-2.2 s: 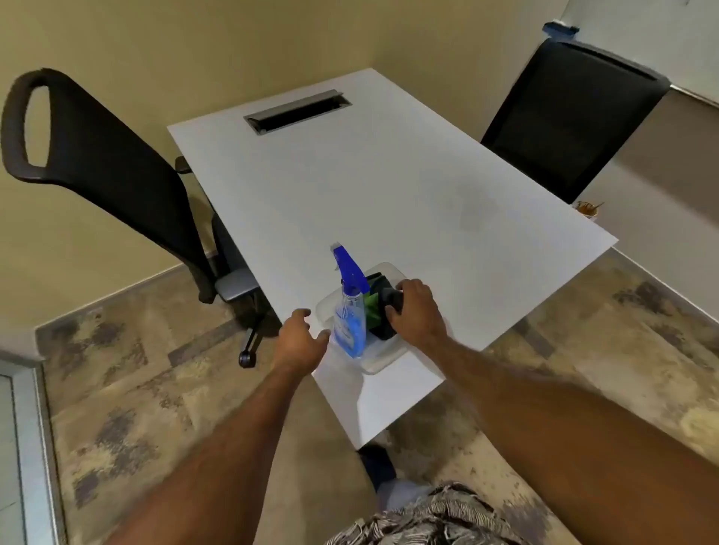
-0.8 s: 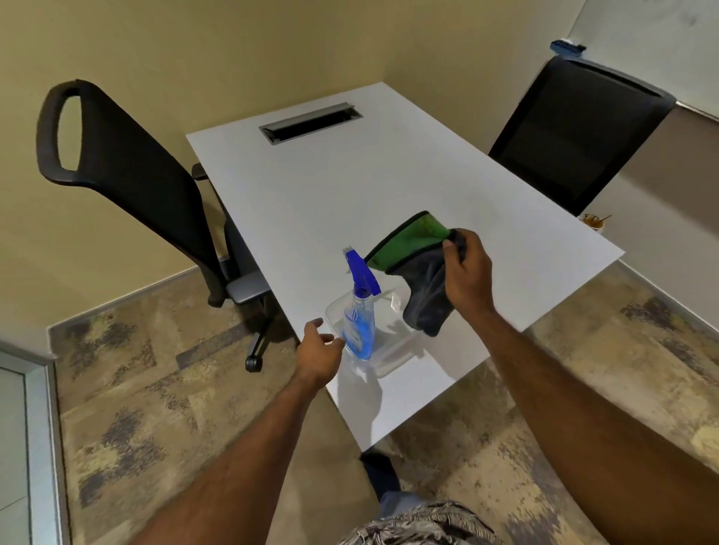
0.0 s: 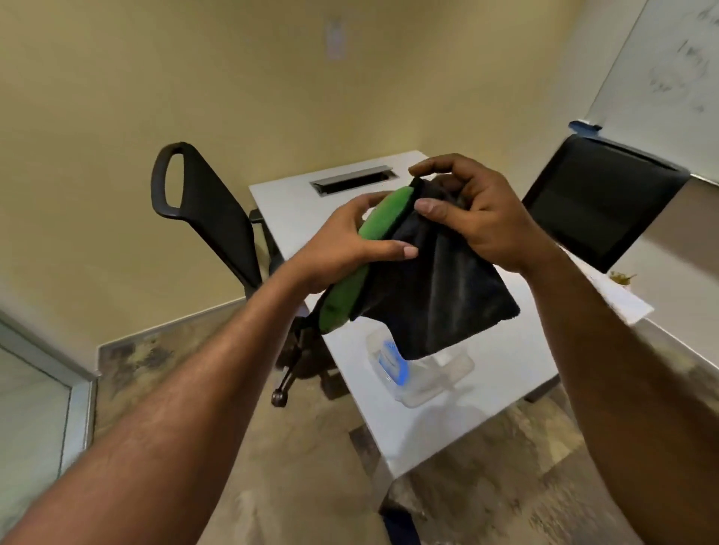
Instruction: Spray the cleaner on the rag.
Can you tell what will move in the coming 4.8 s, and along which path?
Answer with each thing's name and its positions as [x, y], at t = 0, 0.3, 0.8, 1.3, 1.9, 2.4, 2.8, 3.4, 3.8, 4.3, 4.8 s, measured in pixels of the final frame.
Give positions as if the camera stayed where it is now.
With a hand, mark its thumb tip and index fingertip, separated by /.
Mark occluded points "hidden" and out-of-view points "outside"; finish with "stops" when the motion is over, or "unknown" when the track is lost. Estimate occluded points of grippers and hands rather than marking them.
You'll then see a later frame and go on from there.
gray and green rag: [418, 275] [342, 313] [284, 375] [254, 395] [252, 395] [229, 374] [221, 376] [218, 382] [218, 385] [212, 384] [213, 379]
blue cleaner spray bottle: [391, 362] [391, 362] [391, 362] [391, 362] [394, 334] [377, 290] [337, 409] [320, 425] [328, 428] stops
left hand: [412, 251]/[398, 202] [333, 285]/[332, 272] [261, 362]/[280, 353] [243, 397]/[259, 370] [241, 388]/[250, 366] [215, 373]/[226, 348] [204, 378]/[216, 348] [206, 389]/[216, 357] [201, 393]/[213, 361] [196, 391]/[208, 357] [198, 386]/[209, 354]
right hand: [418, 204]/[412, 176] [354, 257]/[348, 242] [311, 300]/[308, 303] [355, 353]/[363, 362] [383, 310]/[386, 289] [369, 265]/[368, 241] [298, 371]/[296, 370] [281, 400]/[283, 381] [290, 394]/[293, 380] [290, 388]/[286, 377] [286, 387]/[289, 379]

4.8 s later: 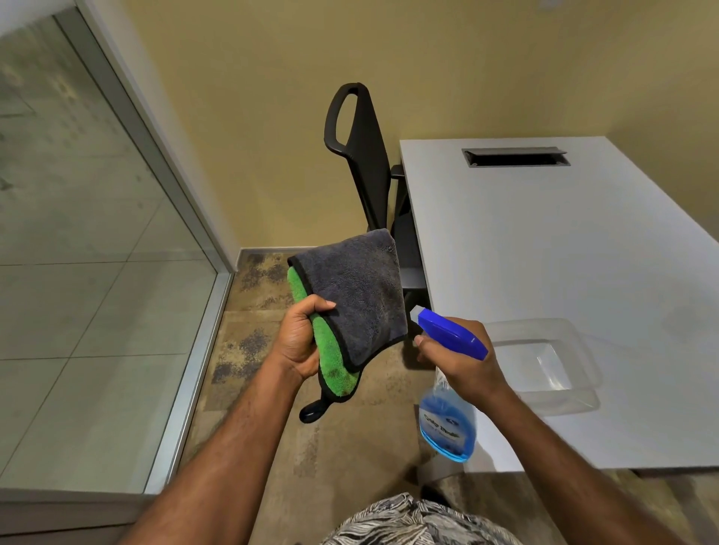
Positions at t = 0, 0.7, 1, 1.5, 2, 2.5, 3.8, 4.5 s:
gray and green rag: [348, 308] [349, 305] [349, 306] [349, 304] [351, 304] [354, 307] [380, 323] [358, 333]
blue cleaner spray bottle: [447, 396] [447, 394] [448, 393] [447, 389] [447, 388] [459, 397] [540, 334] [529, 342]
left hand: [337, 309]/[349, 285] [336, 307]/[351, 282] [337, 307]/[352, 282] [338, 305]/[351, 280] [344, 307]/[356, 283] [347, 309]/[358, 284] [369, 325]/[383, 302] [349, 335]/[361, 311]
right hand: [413, 342]/[419, 336] [403, 344]/[410, 333] [408, 339]/[422, 337] [413, 337]/[422, 334] [412, 346]/[413, 333] [426, 355]/[427, 339] [547, 285]/[549, 284] [519, 329]/[556, 315]

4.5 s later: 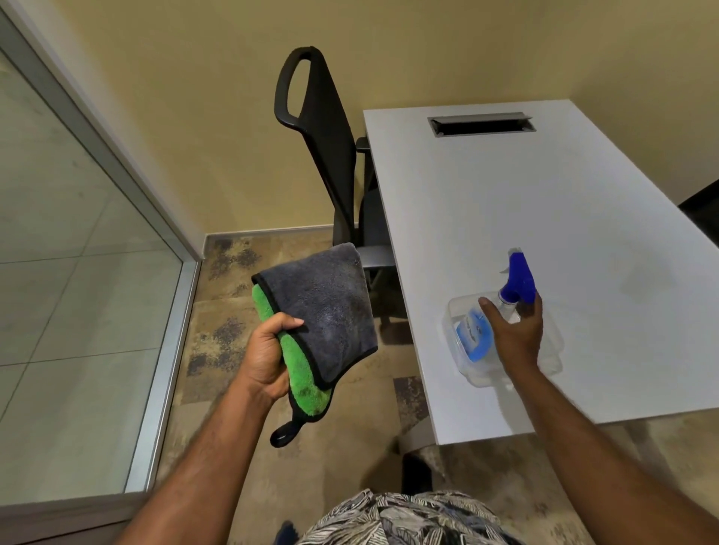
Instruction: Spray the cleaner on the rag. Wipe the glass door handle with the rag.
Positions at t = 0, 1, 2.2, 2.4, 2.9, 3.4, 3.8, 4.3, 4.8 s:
gray and green rag: [315, 321] [138, 425] outside outside hidden hidden hidden hidden hidden
blue cleaner spray bottle: [490, 317] [400, 360] hidden hidden hidden hidden hidden hidden hidden
left hand: [304, 324]/[318, 298] [84, 407]/[120, 387] outside unknown
right hand: [482, 303]/[518, 286] [158, 407]/[163, 392] outside outside unknown

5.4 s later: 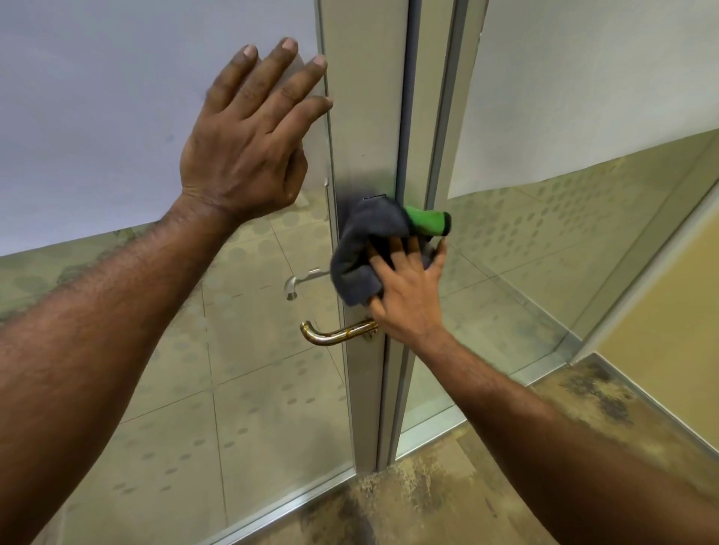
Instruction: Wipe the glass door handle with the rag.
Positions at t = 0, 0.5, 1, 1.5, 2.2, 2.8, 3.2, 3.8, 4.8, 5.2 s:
gray and green rag: [376, 242] [365, 257] [366, 245] [369, 245] [386, 207] [377, 173] [385, 242] [382, 255] [364, 193] [390, 249]
left hand: [295, 122]/[311, 83] [296, 127]/[310, 86] [298, 130]/[312, 83] [302, 128]/[311, 63] [305, 129]/[311, 64] [305, 127]/[309, 62] [304, 127]/[310, 62] [303, 129]/[310, 63] [304, 130]/[311, 64] [310, 179]/[323, 117]
right hand: [363, 281]/[364, 244] [361, 296]/[364, 259] [357, 284]/[365, 251] [371, 284]/[368, 248] [378, 254]/[387, 206] [368, 226]/[380, 172] [400, 288]/[383, 253] [400, 298]/[381, 269] [366, 243]/[356, 201] [407, 291]/[392, 261]

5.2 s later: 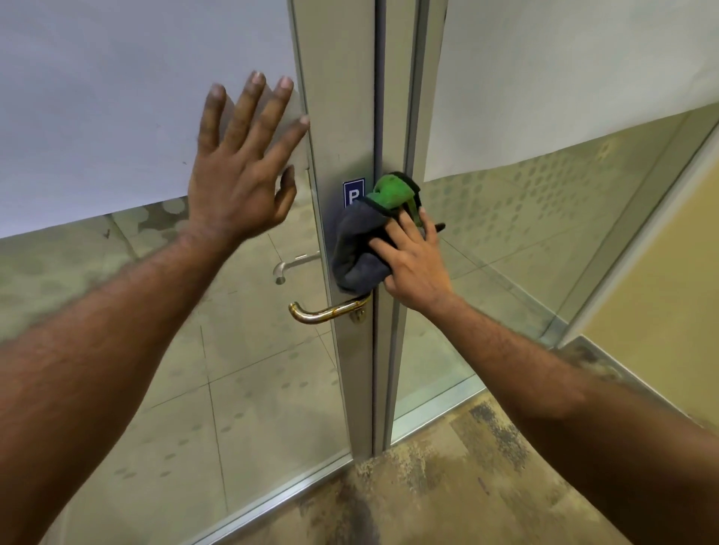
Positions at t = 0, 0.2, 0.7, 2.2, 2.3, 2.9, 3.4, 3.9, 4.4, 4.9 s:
gray and green rag: [371, 230] [358, 208] [353, 190] [369, 310] [361, 313] [380, 314] [363, 324] [344, 320] stops
left hand: [290, 163]/[299, 104] [287, 188]/[299, 130] stops
right hand: [389, 270]/[373, 242] [362, 253]/[352, 217] [356, 234]/[349, 199] [399, 275]/[379, 280] [375, 280]/[372, 283] [409, 292]/[391, 295] [371, 300]/[372, 296] [360, 285]/[374, 276] [354, 279]/[369, 260] [353, 283]/[373, 272]

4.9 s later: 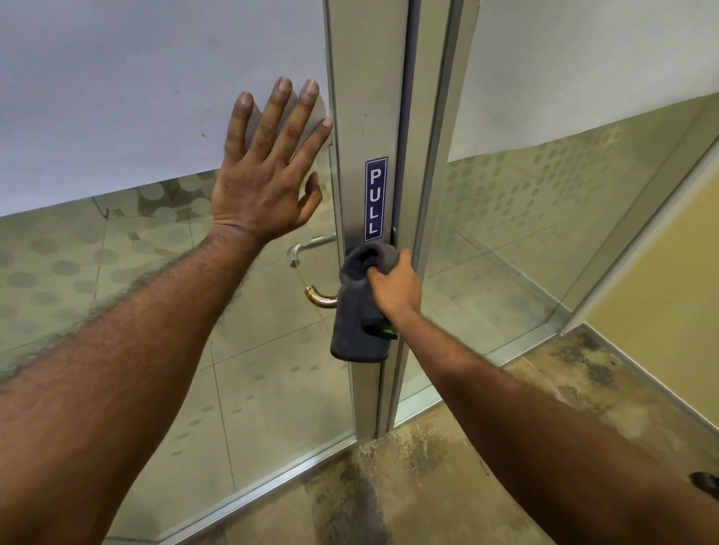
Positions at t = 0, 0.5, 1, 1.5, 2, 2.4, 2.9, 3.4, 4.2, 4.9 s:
gray and green rag: [363, 303] [361, 295] [364, 300] [358, 292] [356, 297] [331, 329] [343, 298] [339, 338] [356, 282] [340, 299]
right hand: [370, 266]/[389, 256] [354, 275]/[377, 251] [382, 266]/[376, 272] [336, 292]/[356, 259] [386, 262]/[385, 263] [344, 300]/[365, 290] [372, 264]/[362, 272] [348, 311]/[357, 307] [334, 309]/[355, 262] [333, 340]/[318, 291]

